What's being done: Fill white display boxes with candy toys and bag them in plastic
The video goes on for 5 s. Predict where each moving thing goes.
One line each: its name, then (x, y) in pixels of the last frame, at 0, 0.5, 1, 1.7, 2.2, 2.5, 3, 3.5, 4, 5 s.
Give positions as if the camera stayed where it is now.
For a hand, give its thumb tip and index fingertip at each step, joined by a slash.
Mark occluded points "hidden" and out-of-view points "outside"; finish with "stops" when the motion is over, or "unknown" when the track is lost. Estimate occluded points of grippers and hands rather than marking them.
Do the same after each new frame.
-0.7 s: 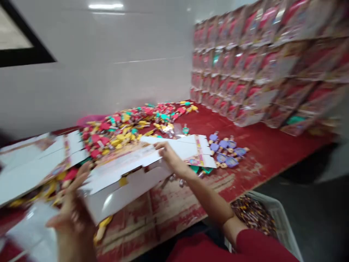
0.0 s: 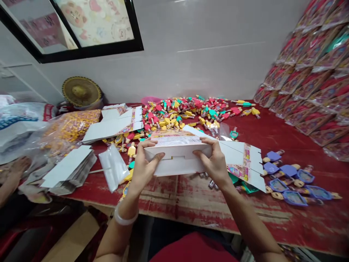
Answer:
white display box with tall lid: (177, 151) (178, 152) (143, 127) (167, 132) stops
brown cardboard insert: (67, 166) (67, 166) (67, 166) (67, 166) (63, 166) (61, 172) (137, 174) (169, 192) (175, 188) (173, 170)
left hand: (162, 152)/(154, 146) (164, 156)/(154, 148) (172, 182)/(170, 169) (155, 173)/(158, 168) (77, 173)/(75, 175) (74, 176)/(73, 176) (130, 198)/(130, 196) (166, 185)/(170, 194) (164, 187)/(147, 181) (157, 164)/(148, 160)

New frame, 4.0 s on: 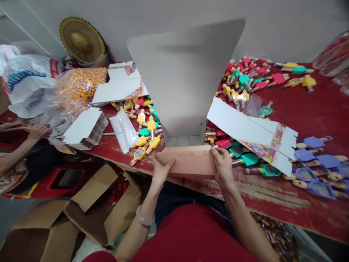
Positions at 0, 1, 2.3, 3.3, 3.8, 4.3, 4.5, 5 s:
white display box with tall lid: (184, 87) (184, 87) (184, 87) (184, 87) (184, 87) (184, 87) (184, 87) (176, 92)
brown cardboard insert: (187, 162) (184, 142) (187, 143) (183, 150) (185, 148) (188, 145) stops
green popsicle candy toy: (236, 151) (236, 151) (236, 151) (226, 154) (201, 147) (174, 141) stops
green popsicle candy toy: (250, 159) (250, 159) (250, 159) (250, 159) (250, 159) (250, 159) (250, 159) (241, 157)
left hand: (173, 158)/(156, 149) (166, 134)/(157, 128) (188, 144)/(187, 137) (190, 157)/(186, 146) unknown
right hand: (213, 148)/(216, 149) (200, 132)/(202, 134) (263, 189)/(264, 191) (224, 155)/(233, 151) unknown

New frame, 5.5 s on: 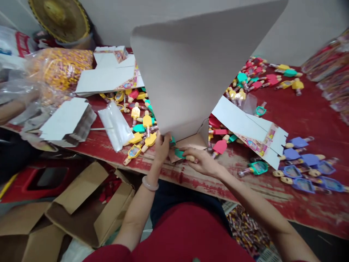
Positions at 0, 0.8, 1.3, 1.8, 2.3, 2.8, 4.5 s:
white display box with tall lid: (185, 84) (192, 79) (194, 80) (187, 84) (161, 92) (154, 101) (163, 107)
green popsicle candy toy: (172, 141) (171, 140) (171, 137) (172, 142) (155, 149) (155, 151) (159, 144)
green popsicle candy toy: (180, 154) (173, 147) (177, 147) (175, 148) (162, 149) stops
green popsicle candy toy: (258, 168) (258, 168) (236, 164) (183, 157) (165, 157) stops
left hand: (169, 133)/(168, 135) (168, 133)/(166, 137) (176, 137)/(166, 129) (173, 137)/(166, 131) (152, 145)/(144, 143) (152, 144)/(145, 143) (157, 137)/(147, 131)
right hand: (189, 162)/(182, 158) (209, 150)/(209, 143) (216, 163)/(221, 160) (175, 161)/(182, 152) (206, 129)/(208, 132) unknown

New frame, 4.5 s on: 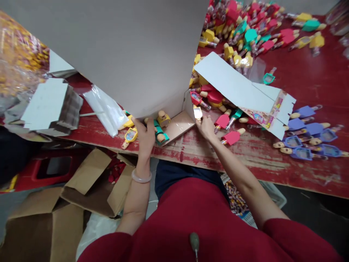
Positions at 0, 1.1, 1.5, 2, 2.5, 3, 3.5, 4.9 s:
white display box with tall lid: (147, 65) (150, 81) (145, 63) (147, 53) (147, 50) (144, 47) (141, 39) (139, 46)
yellow popsicle candy toy: (197, 113) (166, 120) stops
yellow popsicle candy toy: hidden hidden (220, 109) (199, 130) (176, 138) (174, 139) (170, 128) (172, 129)
red popsicle candy toy: (222, 122) (222, 122) (222, 122) (222, 122) (222, 122) (222, 122) (222, 122) (173, 113)
right hand: (197, 120)/(200, 120) (169, 129)/(166, 131) (219, 107)/(222, 105) (206, 136)/(200, 127) (176, 143)/(175, 142) (177, 145)/(176, 145) (170, 135)/(170, 122) (179, 115)/(171, 108)

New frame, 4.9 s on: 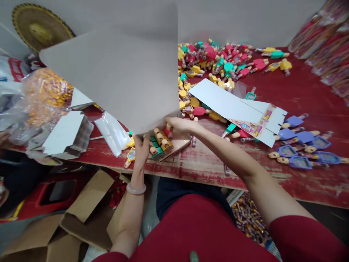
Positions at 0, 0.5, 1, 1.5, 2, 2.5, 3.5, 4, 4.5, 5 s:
white display box with tall lid: (139, 87) (140, 86) (145, 90) (148, 90) (145, 91) (141, 86) (144, 89) (144, 92) (143, 92) (147, 91)
red popsicle candy toy: (196, 122) (196, 122) (193, 127) (201, 132) (182, 133) hidden hidden hidden (180, 122) (180, 122)
red popsicle candy toy: (244, 133) (244, 133) (244, 133) (244, 133) (244, 133) (246, 133) (179, 136) (169, 136) (172, 133) (172, 133)
red popsicle candy toy: hidden hidden hidden hidden hidden hidden hidden hidden (186, 121) (187, 137)
left hand: (149, 133)/(142, 132) (148, 133)/(142, 132) (165, 130)/(166, 122) (173, 132)/(174, 127) (181, 136)/(183, 122) (186, 125)/(187, 126) (182, 120)/(180, 125) (162, 130)/(161, 123) (150, 140)/(148, 132) (149, 140)/(147, 135)
right hand: (174, 134)/(167, 128) (170, 136)/(165, 125) (189, 127)/(192, 127) (208, 131)/(204, 127) (184, 131)/(181, 132) (234, 136)/(235, 133) (189, 140)/(181, 143) (174, 137)/(167, 134) (183, 122)/(185, 121) (189, 139)/(189, 137)

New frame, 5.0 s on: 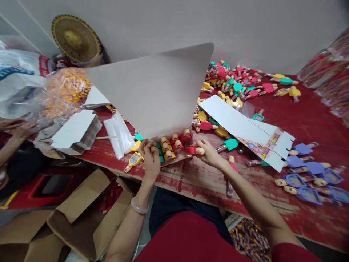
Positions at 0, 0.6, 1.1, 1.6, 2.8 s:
white display box with tall lid: (161, 102) (156, 97) (156, 98) (158, 93) (162, 94)
red popsicle candy toy: (193, 151) (189, 142) stops
purple popsicle candy toy: (295, 180) (295, 180) (267, 180) (258, 183) (180, 151)
right hand: (194, 153)/(193, 150) (208, 146)/(208, 140) (256, 186)/(262, 180) (251, 191)/(255, 184) (229, 156)/(238, 153)

